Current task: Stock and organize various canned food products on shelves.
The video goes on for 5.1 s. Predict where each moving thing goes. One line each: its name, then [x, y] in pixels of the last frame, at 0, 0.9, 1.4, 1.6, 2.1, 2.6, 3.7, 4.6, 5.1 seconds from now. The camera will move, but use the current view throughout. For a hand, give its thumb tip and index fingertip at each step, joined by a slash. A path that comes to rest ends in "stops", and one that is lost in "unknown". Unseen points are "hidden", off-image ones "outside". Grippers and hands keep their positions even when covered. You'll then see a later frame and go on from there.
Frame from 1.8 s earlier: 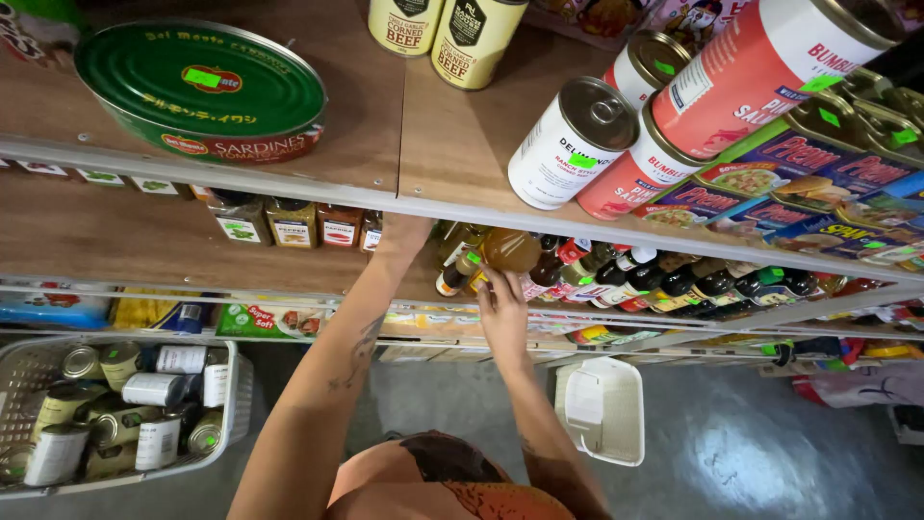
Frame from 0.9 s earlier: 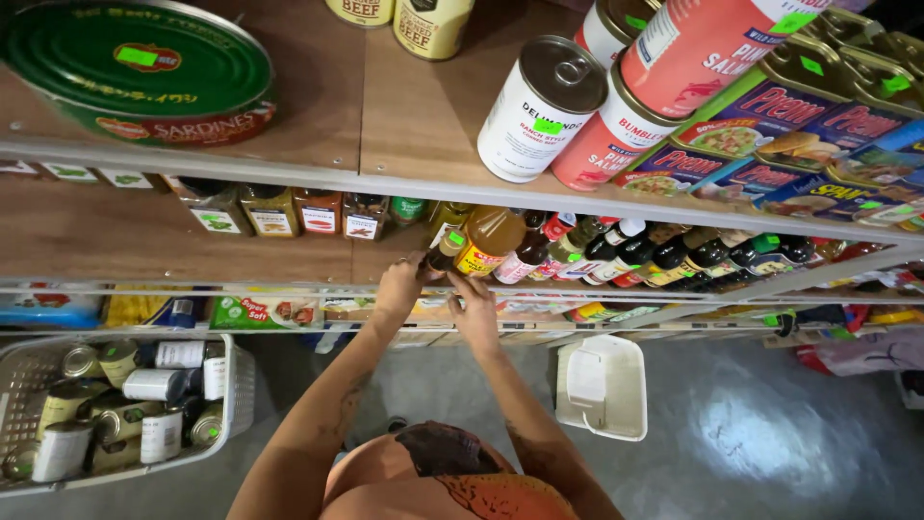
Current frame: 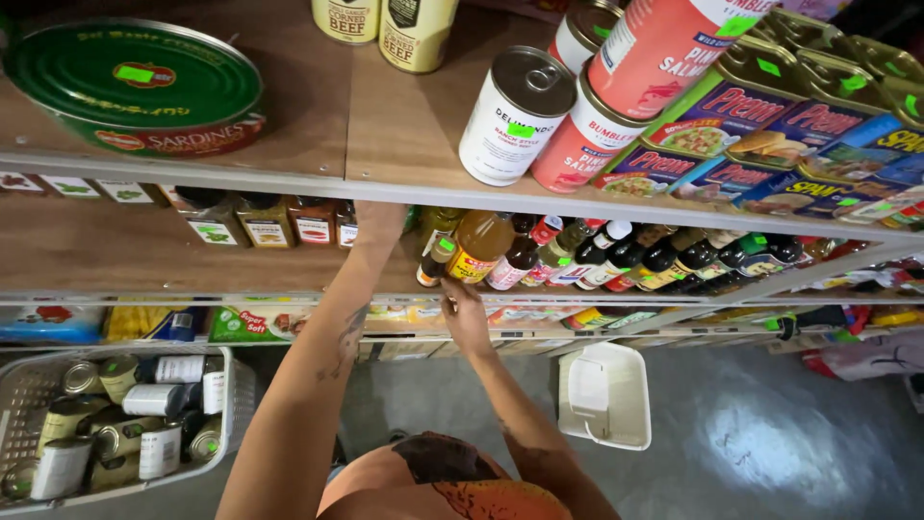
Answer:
white Delimondo can: [159, 451] [159, 451] [159, 451] [159, 451] [159, 451] [152, 448] outside [438, 100] [458, 103]
left hand: [405, 185]/[401, 170] [358, 367]/[374, 354] [253, 439]/[274, 464] [207, 457]/[235, 480] [177, 485]/[198, 496] [189, 489]/[202, 492] outside/[0, 372] [414, 103]/[415, 98] [449, 52]/[450, 88]
right hand: [444, 297]/[443, 276] [349, 398]/[335, 375] [359, 435]/[356, 430] [323, 444]/[322, 439] [235, 422]/[235, 420] [147, 434]/[188, 394] outside [421, 78]/outside [461, 82]/[493, 7]

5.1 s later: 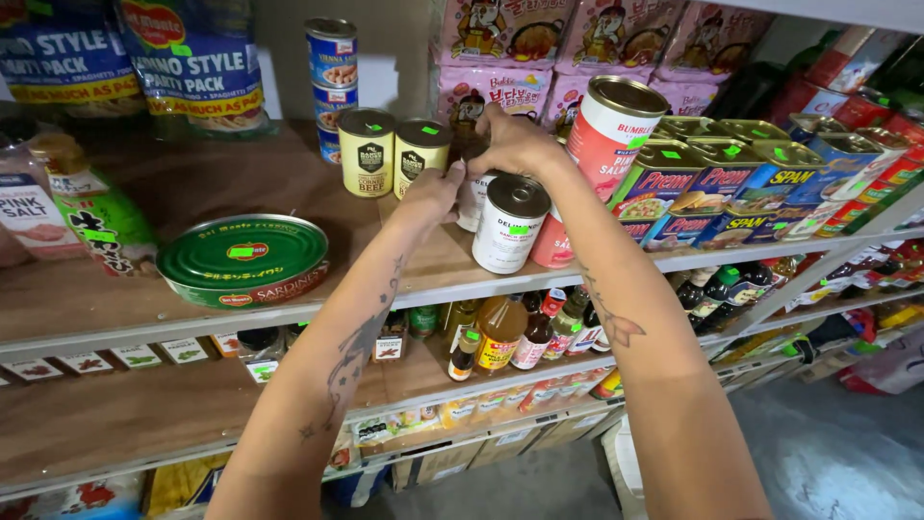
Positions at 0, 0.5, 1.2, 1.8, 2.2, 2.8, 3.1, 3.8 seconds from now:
white Delimondo can: [475, 191] [475, 186] [473, 184] [462, 220] stops
left hand: [461, 162]/[463, 186] [457, 152]/[461, 181] [458, 154]/[458, 182] [444, 414]/[427, 395] outside outside outside outside
right hand: [474, 177]/[484, 129] [476, 165]/[479, 125] [473, 164]/[480, 120] [397, 346]/[389, 323] outside outside outside outside

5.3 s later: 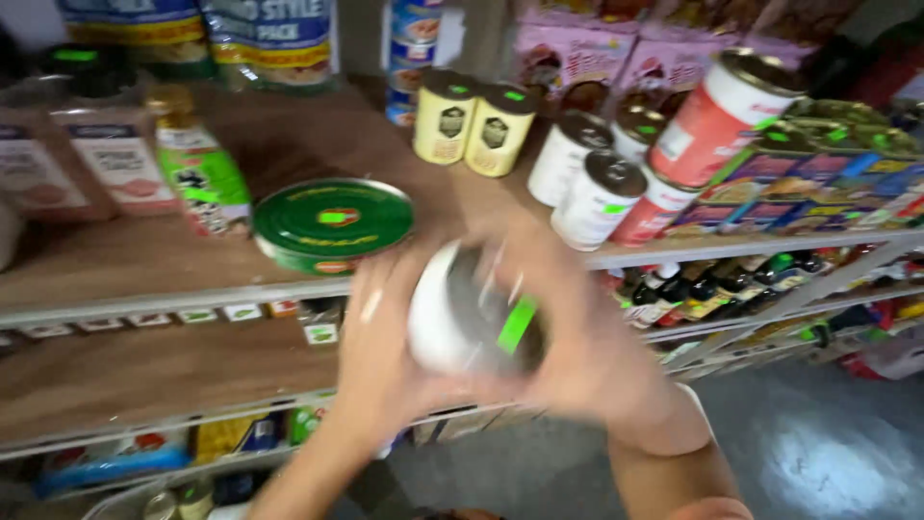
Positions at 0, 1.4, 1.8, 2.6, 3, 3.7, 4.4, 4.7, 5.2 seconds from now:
white Delimondo can: [474, 311] [564, 118] [568, 137] [568, 137] [568, 137] [555, 134] [551, 137] hidden hidden
yellow corned beef can: [445, 117] [445, 117] [460, 127] [447, 138] [451, 143] [435, 139] stops
yellow corned beef can: [500, 130] [500, 130] [500, 130] [502, 140] [503, 140] hidden hidden hidden [456, 166]
left hand: [508, 380]/[446, 245] [531, 125]/[530, 100] [494, 86]/[490, 73] [451, 139]/[424, 84] [467, 148]/[434, 74] [525, 149]/[528, 107] [528, 142]/[533, 114] [536, 137]/[556, 108] [521, 219]/[508, 206]
right hand: [462, 386]/[485, 251] [538, 114]/[543, 55] [536, 98]/[529, 35] [503, 149]/[482, 94] [507, 148]/[483, 102] [542, 120]/[526, 86] [549, 126]/[529, 96] [583, 146]/[587, 118] [538, 305]/[529, 279]

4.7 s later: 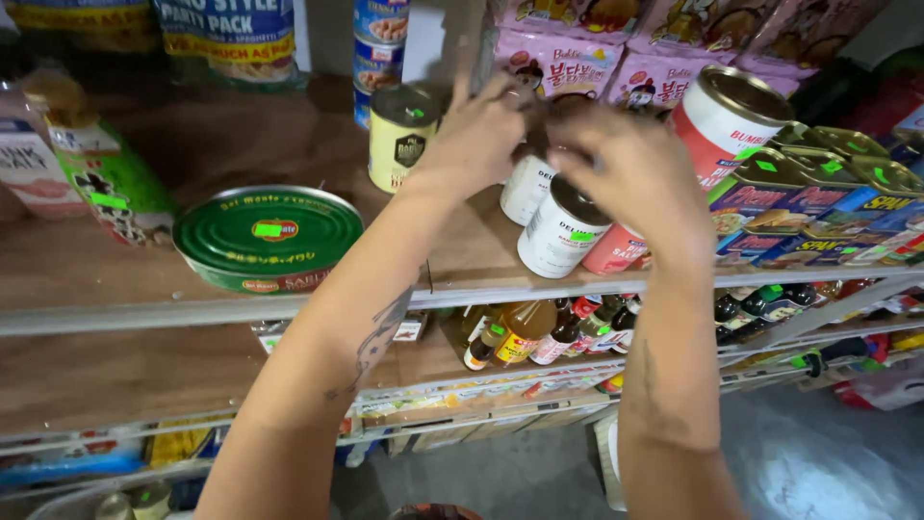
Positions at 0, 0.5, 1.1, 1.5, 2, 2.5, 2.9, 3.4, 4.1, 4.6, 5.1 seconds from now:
white Delimondo can: hidden outside outside outside outside outside outside outside [342, 426] [542, 78] [512, 78]
left hand: [510, 147]/[532, 117] [477, 240]/[463, 224] outside outside outside outside outside outside [403, 455]/[332, 341] [527, 128]/[512, 74] [478, 90]/[476, 83]
right hand: [554, 162]/[561, 131] [496, 335]/[490, 304] outside outside/[266, 513] [297, 473]/[291, 469] [270, 485]/[260, 483] outside outside [356, 479]/[331, 335] [520, 78]/outside [497, 68]/[536, 13]

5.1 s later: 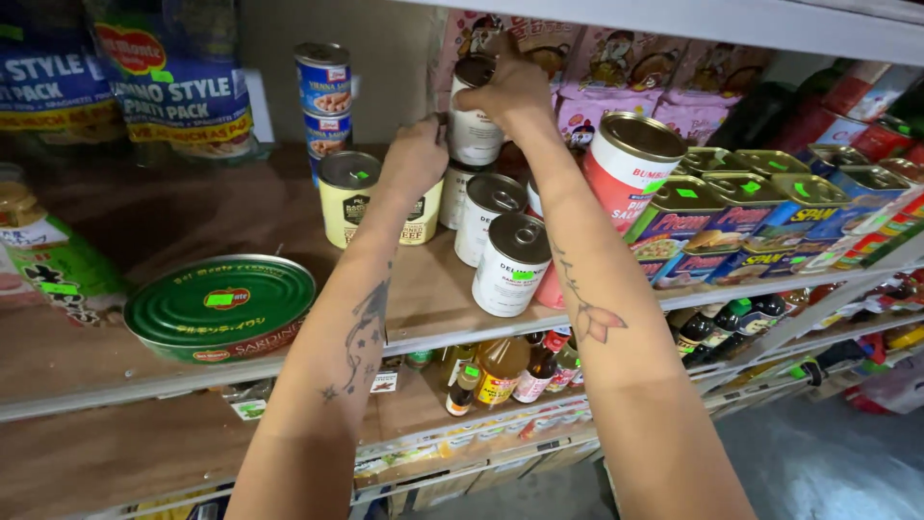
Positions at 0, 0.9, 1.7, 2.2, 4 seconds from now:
white Delimondo can: [475, 113] [477, 117] [475, 150] stops
left hand: [443, 129]/[441, 122] [448, 167]/[437, 108] [434, 266]/[424, 255] outside unknown
right hand: [459, 104]/[492, 49] [461, 110]/[495, 56] [397, 388]/[380, 355] outside outside

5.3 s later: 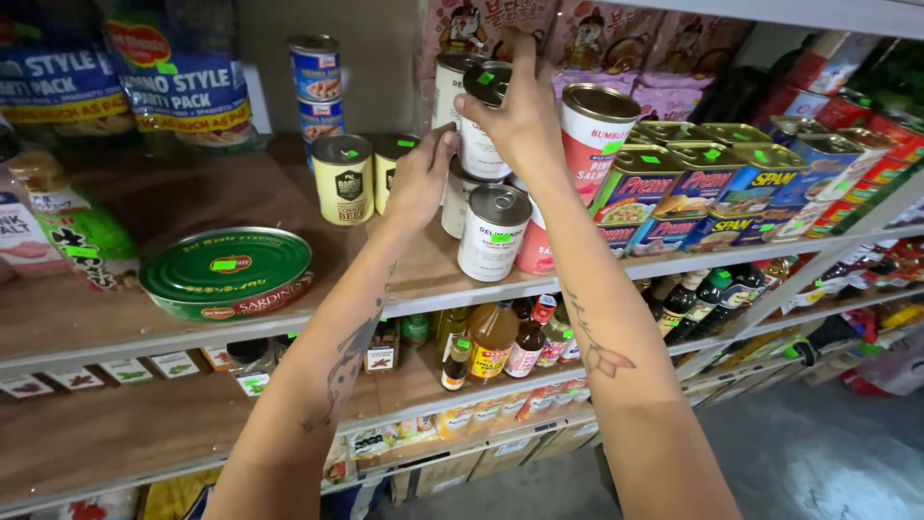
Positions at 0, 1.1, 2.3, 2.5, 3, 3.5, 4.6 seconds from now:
left hand: [448, 136]/[451, 124] [466, 183]/[449, 132] [467, 275]/[463, 249] [372, 426]/[366, 407] outside outside outside
right hand: [458, 102]/[510, 32] [455, 106]/[493, 20] [504, 257]/[528, 230] [368, 422]/[365, 417] outside outside outside

